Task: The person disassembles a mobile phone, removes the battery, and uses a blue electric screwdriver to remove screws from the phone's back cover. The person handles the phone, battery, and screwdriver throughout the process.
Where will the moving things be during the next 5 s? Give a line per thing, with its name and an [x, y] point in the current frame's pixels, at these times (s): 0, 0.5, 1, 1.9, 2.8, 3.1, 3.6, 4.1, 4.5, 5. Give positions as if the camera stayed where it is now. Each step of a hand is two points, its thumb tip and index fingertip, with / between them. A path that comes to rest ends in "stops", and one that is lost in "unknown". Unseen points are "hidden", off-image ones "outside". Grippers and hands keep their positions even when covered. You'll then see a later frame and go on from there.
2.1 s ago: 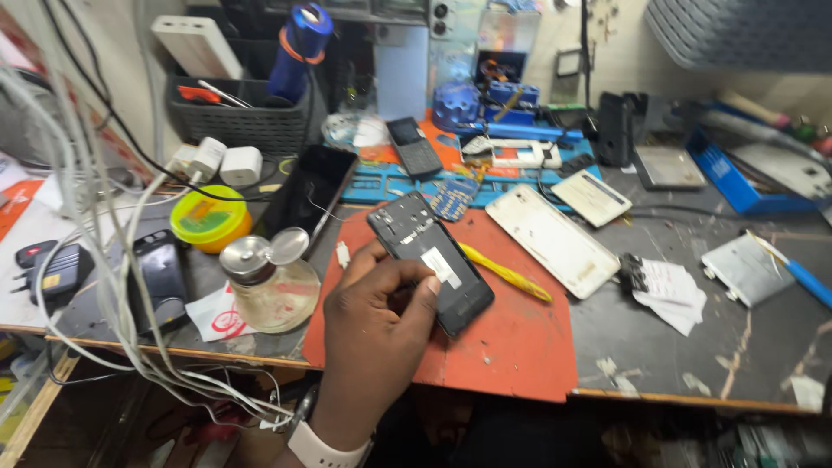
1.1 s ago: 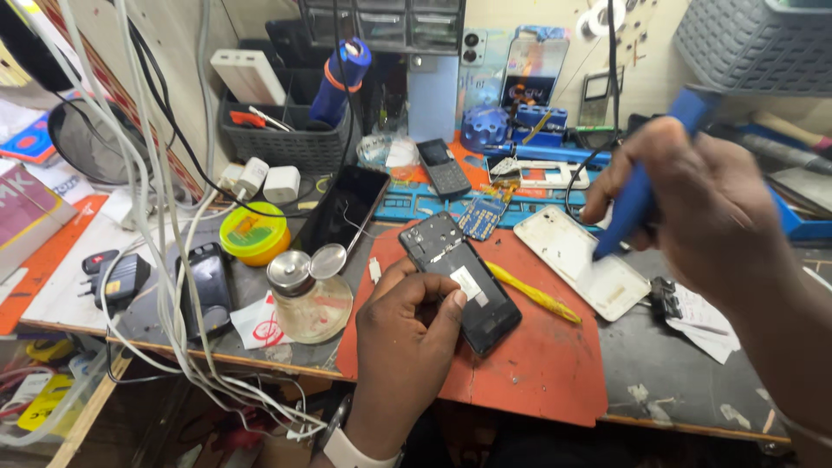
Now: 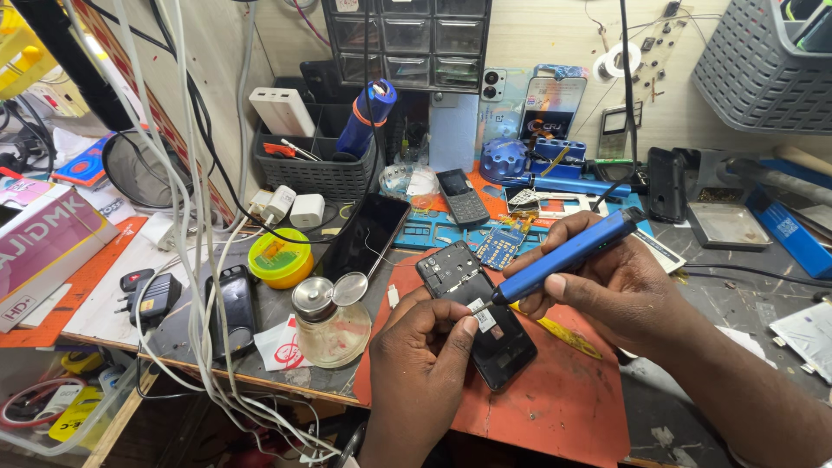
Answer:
blue electric screwdriver: [562, 259] [561, 259] [575, 246] [575, 247] [572, 251] [573, 252] [620, 215] [605, 221] [611, 219] [567, 258]
left hand: [472, 321]/[469, 318] [472, 320]/[469, 316] [472, 331]/[450, 283] [473, 330]/[452, 284] [476, 331]/[453, 285] [474, 331]/[454, 286] [469, 331]/[448, 284] [468, 334]/[447, 281] [475, 335]/[467, 309] [491, 340]/[480, 320]
right hand: [557, 280]/[551, 244] [555, 280]/[551, 245] [563, 272]/[567, 238] [563, 275]/[571, 239] [560, 281]/[563, 239] [560, 281]/[564, 239] [605, 246]/[613, 207] [589, 240]/[594, 221] [600, 244]/[602, 210] [565, 286]/[554, 248]

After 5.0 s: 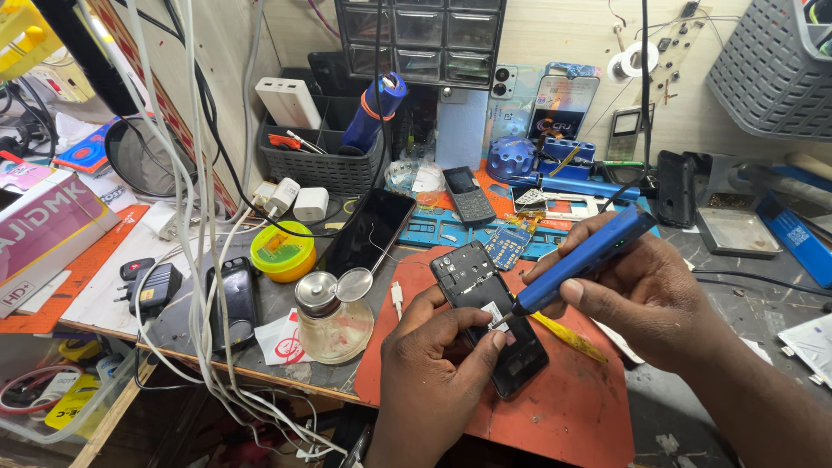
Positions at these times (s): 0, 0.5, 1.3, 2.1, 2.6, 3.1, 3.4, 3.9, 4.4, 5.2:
blue electric screwdriver: [580, 261] [581, 262] [608, 249] [592, 254] [588, 258] stops
left hand: [499, 342]/[488, 321] [493, 338]/[487, 326] [489, 331]/[483, 324] stops
right hand: [577, 290]/[567, 251] [577, 292]/[568, 250] [594, 278]/[597, 240] [575, 284]/[577, 247] [574, 290]/[574, 246] [570, 294]/[566, 259] [568, 293]/[567, 258] [562, 289]/[561, 261] [560, 289]/[557, 257] [567, 288]/[564, 257]

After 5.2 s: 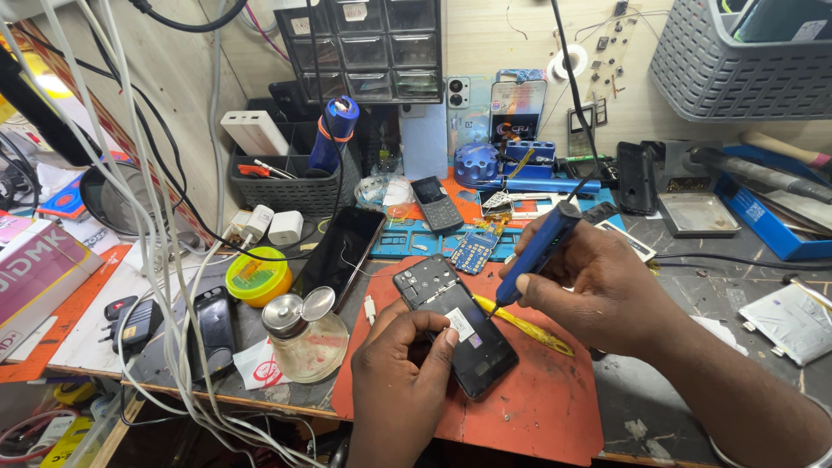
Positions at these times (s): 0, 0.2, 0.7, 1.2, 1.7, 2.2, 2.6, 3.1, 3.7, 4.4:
blue electric screwdriver: [537, 255] [550, 252] [533, 265] [532, 263] [533, 264] [533, 264] [533, 264] [552, 256] [543, 276] [543, 278]
right hand: [524, 286]/[520, 257] [540, 283]/[538, 241] [524, 298]/[517, 259] [528, 293]/[522, 248] [527, 296]/[518, 254] [526, 296]/[518, 255] [525, 297]/[517, 257] [543, 289]/[540, 245] [533, 312]/[524, 274] [533, 313]/[523, 274]

